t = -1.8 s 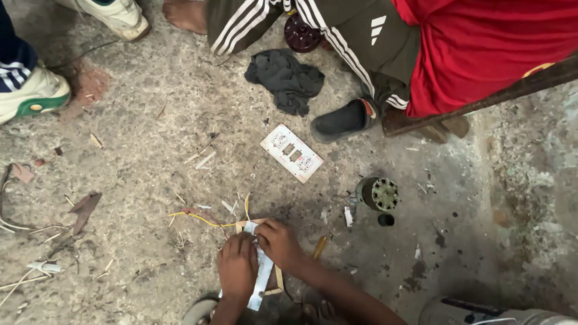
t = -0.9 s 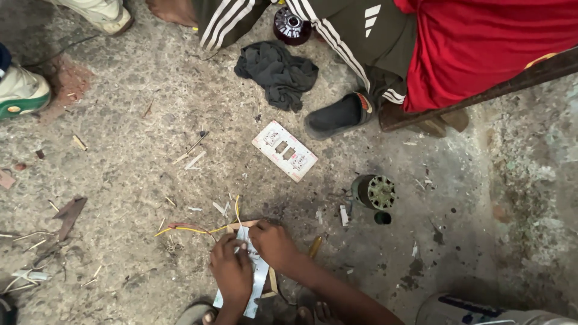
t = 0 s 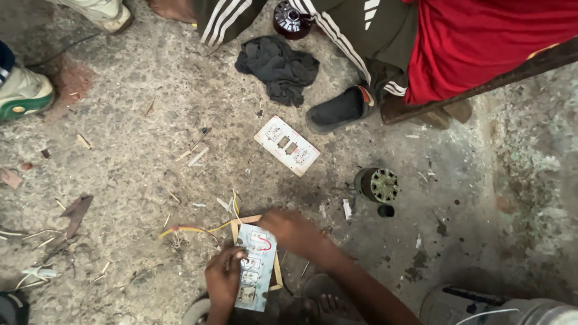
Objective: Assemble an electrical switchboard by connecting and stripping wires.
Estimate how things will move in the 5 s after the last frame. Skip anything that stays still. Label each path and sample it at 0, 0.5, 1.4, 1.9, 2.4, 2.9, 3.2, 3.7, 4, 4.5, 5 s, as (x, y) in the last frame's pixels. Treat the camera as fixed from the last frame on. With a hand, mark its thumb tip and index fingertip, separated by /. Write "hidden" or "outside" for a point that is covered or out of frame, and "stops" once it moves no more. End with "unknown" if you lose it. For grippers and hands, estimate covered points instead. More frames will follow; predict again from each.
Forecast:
right hand: (266, 237)/(263, 230) (257, 253)/(258, 246) (255, 258)/(257, 252) (255, 244)/(260, 242) (253, 255)/(252, 252) (260, 225)/(269, 231) (256, 240)/(254, 235) (255, 241)/(253, 236) stops

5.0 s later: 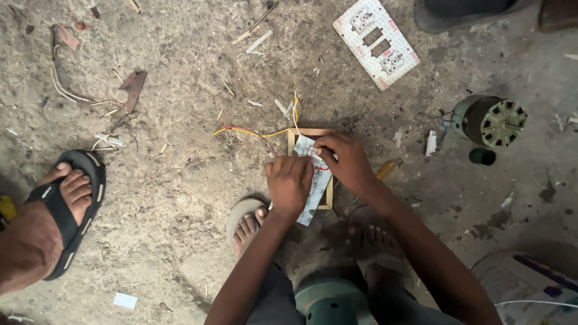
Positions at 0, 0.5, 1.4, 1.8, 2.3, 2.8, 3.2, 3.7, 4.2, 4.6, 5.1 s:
left hand: (311, 164)/(308, 161) (309, 159)/(304, 161) (312, 161)/(306, 159) (310, 163)/(305, 159) (311, 160)/(305, 161) (310, 158)/(305, 158) (312, 156)/(306, 158) (311, 164)/(305, 153) (309, 159)/(307, 154) (309, 162)/(301, 146) (307, 163)/(306, 158)
right hand: (319, 152)/(319, 145) (319, 152)/(318, 145) (316, 153)/(318, 147) (315, 153)/(315, 150) (331, 143)/(326, 136) (328, 146)/(324, 134) (328, 146)/(324, 134) (326, 145)/(319, 136) (324, 150)/(313, 141) (326, 154)/(315, 147) (320, 154)/(315, 149)

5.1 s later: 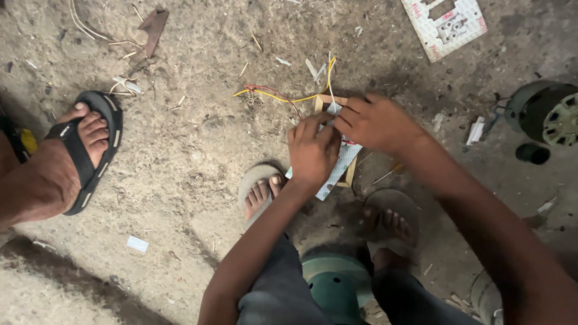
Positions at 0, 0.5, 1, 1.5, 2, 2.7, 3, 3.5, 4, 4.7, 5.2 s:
right hand: (350, 129)/(346, 123) (358, 120)/(354, 114) (351, 129)/(348, 118) (351, 120)/(349, 114) (349, 126)/(350, 121) (341, 125)/(349, 119) (344, 124)/(344, 118) (344, 121)/(347, 116) (352, 125)/(340, 121) (347, 119)/(344, 111) (353, 118)/(346, 112)

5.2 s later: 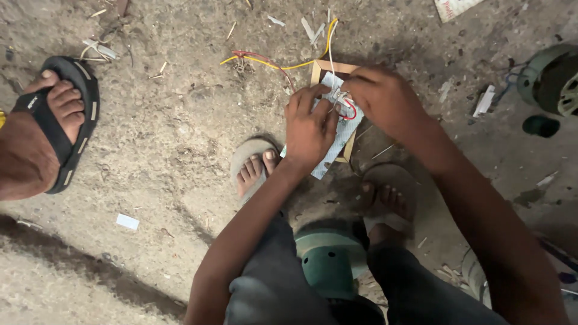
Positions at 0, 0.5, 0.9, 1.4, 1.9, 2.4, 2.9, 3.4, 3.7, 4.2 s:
pale blue switchboard panel: (325, 125) (325, 126) (324, 126) (324, 127) (333, 121) (348, 92) (334, 95) (349, 106) stops
yellow wire joined to red and white wires: (287, 68) (287, 68) (287, 68) (287, 68) (287, 68) (287, 68) (287, 68) (287, 68) (287, 68) (295, 47)
left hand: (334, 112)/(330, 108) (335, 111)/(331, 107) (334, 111)/(329, 106) (331, 115)/(329, 105) (335, 117)/(333, 103) (318, 123)/(308, 91) (302, 123)/(294, 102) (309, 97)/(306, 74) (298, 112)/(322, 90) (303, 42)/(315, 21)
right hand: (353, 92)/(347, 86) (341, 85)/(344, 81) (358, 98)/(338, 89) (343, 97)/(341, 89) (356, 103)/(351, 94) (378, 114)/(376, 107) (407, 155)/(405, 146) (401, 172)/(401, 163) stops

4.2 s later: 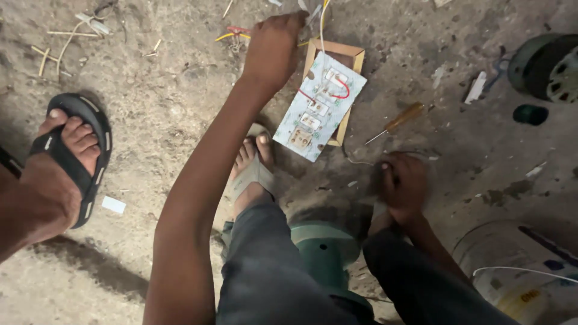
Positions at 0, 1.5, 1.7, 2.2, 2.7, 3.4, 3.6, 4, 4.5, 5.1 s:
pale blue switchboard panel: (320, 107) (320, 107) (320, 107) (320, 107) (320, 107) (325, 91) (325, 90) (331, 88) (328, 87) (327, 84)
yellow wire joined to red and white wires: (275, 42) (266, 70) (265, 74) (267, 74) (264, 76) (251, 70) (252, 73) (255, 60) stops
left hand: (289, 36)/(301, 14) (268, 133)/(289, 116) (273, 138)/(289, 121) (278, 142)/(289, 130) (279, 146)/(290, 135) (276, 144)/(289, 133) (279, 140)/(292, 129) (285, 133)/(287, 126) (289, 131)/(290, 124) (295, 127)/(291, 122)
right hand: (386, 166)/(386, 158) (383, 163)/(382, 156) (384, 163)/(383, 155) (387, 163)/(385, 155) (386, 158)/(386, 150) (317, 152)/(298, 131) (305, 146)/(300, 115) (300, 137)/(303, 103) (301, 134)/(302, 102) (304, 131)/(302, 100)

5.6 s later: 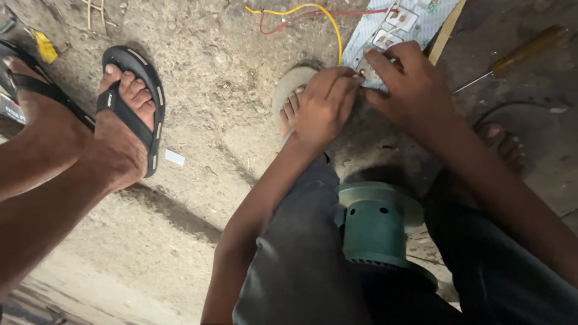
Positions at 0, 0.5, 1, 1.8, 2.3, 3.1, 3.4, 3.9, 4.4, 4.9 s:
pale blue switchboard panel: (398, 27) (401, 26) (400, 25) (395, 25) (401, 19) (454, 1) (454, 1) (436, 65) (482, 74) (490, 98)
yellow wire joined to red and white wires: (311, 5) (311, 4) (310, 5) (310, 5) outside outside (341, 94) (443, 123) (493, 134) (512, 149)
left hand: (355, 89)/(358, 79) (354, 82)/(353, 68) (355, 82)/(351, 68) (356, 83)/(351, 66) (328, 71)/(317, 55) (438, 152)/(455, 137) (354, 82)/(392, 58) (435, 107)/(484, 70) (484, 96)/(537, 50) (508, 71)/outside
right hand: (370, 93)/(367, 55) (374, 80)/(371, 72) (375, 78)/(370, 69) (367, 85)/(370, 73) (401, 82)/(413, 57) (448, 127)/(454, 107) (330, 131)/(334, 106) (427, 122)/(418, 114) (507, 101)/(513, 92) (548, 91)/(544, 84)

